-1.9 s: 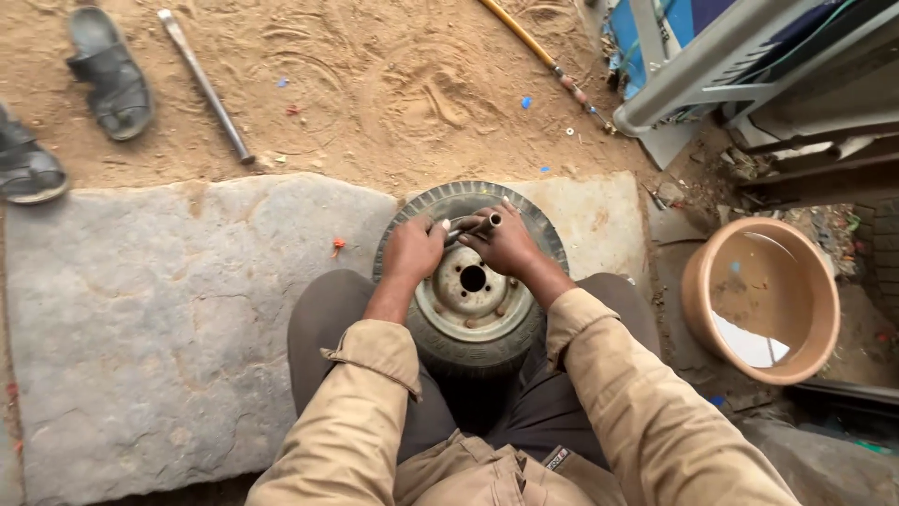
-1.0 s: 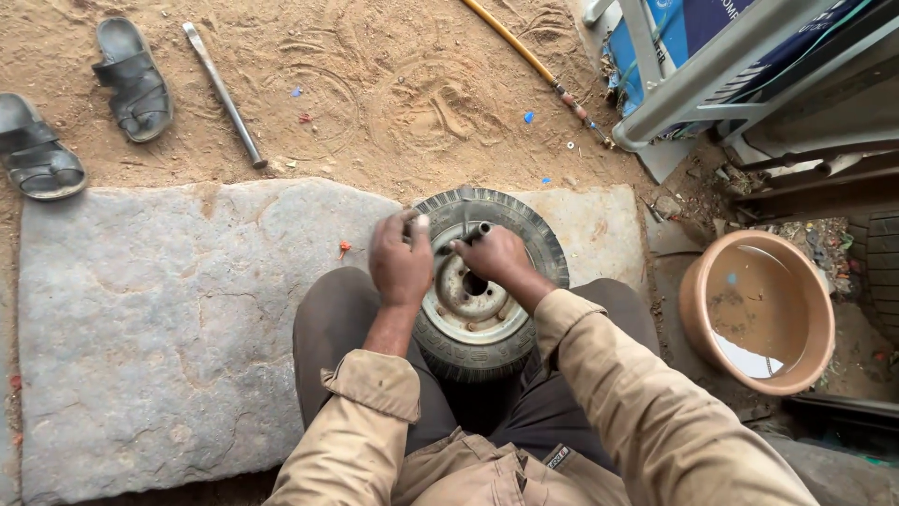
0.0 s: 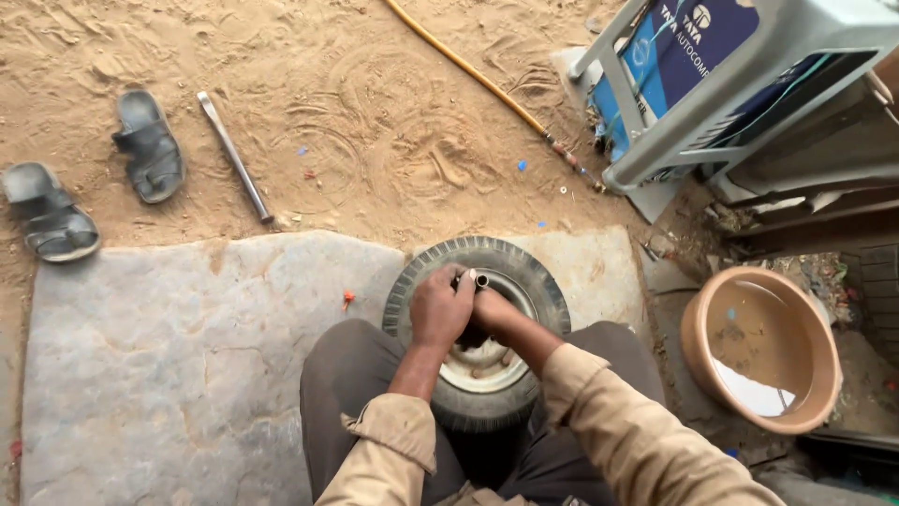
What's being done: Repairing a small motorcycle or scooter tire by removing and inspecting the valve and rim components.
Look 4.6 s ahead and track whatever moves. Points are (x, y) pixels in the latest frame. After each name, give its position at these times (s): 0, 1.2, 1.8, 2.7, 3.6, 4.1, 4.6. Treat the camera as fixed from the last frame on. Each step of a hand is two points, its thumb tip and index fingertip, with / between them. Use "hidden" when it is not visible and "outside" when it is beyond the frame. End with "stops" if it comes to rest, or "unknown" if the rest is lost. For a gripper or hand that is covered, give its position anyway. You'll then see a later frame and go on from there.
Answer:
metal socket wrench: (473, 282) (471, 288) (482, 312) (459, 313) (455, 317) (482, 329) (448, 319)
left hand: (472, 277)/(467, 276) (481, 282)/(481, 280) (472, 271)/(460, 281) (422, 280)/(410, 298) (489, 249)/(471, 253) (447, 290)/(438, 293) (459, 315)/(450, 313)
right hand: (454, 307)/(454, 317) (463, 301)/(462, 283) (459, 330)/(470, 328) (456, 318)/(486, 307) (451, 318)/(446, 348) (467, 329)/(463, 326) (441, 335)/(446, 323)

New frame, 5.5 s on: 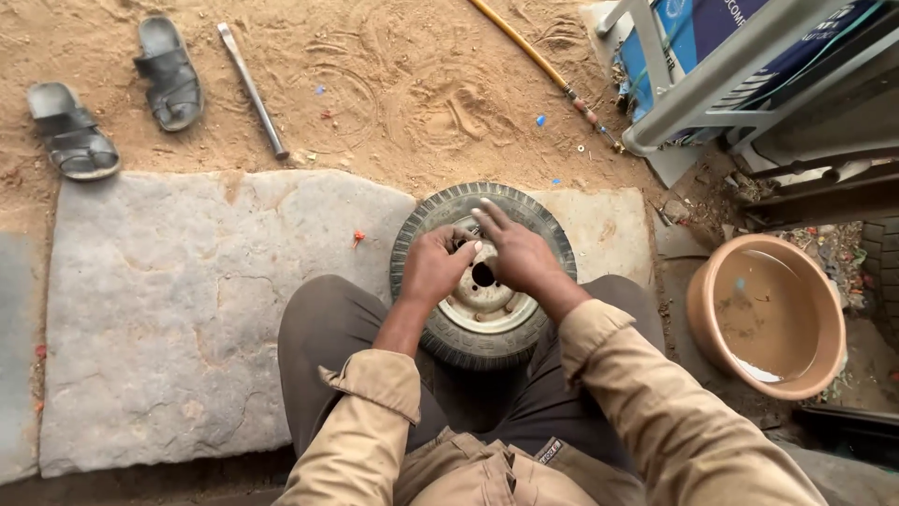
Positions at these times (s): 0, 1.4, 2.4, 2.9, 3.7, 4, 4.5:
metal socket wrench: (465, 243) (459, 250) (453, 265) (442, 271) (458, 279) stops
left hand: (475, 244)/(471, 241) (471, 259)/(465, 248) (397, 253)/(380, 249) (399, 253)/(382, 259) (436, 267)/(467, 282) (442, 256)/(457, 292) (404, 282)/(415, 293)
right hand: (492, 253)/(477, 207) (492, 266)/(478, 218) (443, 278)/(458, 244) (435, 281)/(458, 281) (467, 282)/(427, 270) (455, 281)/(441, 248) (444, 292)/(455, 255)

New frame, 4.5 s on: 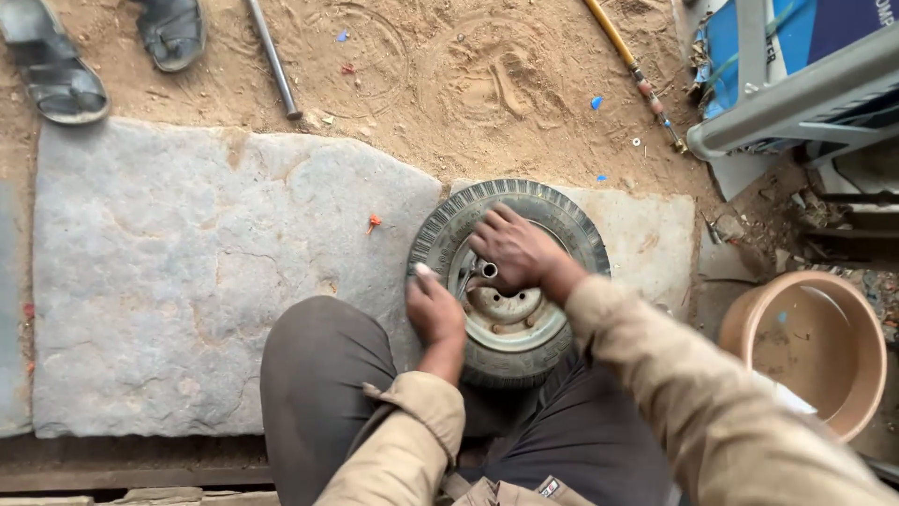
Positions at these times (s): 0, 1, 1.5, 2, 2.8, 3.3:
metal socket wrench: (483, 273) (477, 279) (501, 272) (831, 457) hidden hidden
left hand: (425, 268)/(435, 278) (438, 202)/(431, 222) (478, 223)/(458, 241) (472, 282)/(447, 232) (479, 266)/(433, 229) (455, 238)/(411, 224)
right hand: (469, 289)/(486, 248) (471, 291)/(506, 287) (486, 283)/(494, 267) (782, 421)/(783, 431) (767, 398)/(777, 391) (567, 279)/(613, 278)

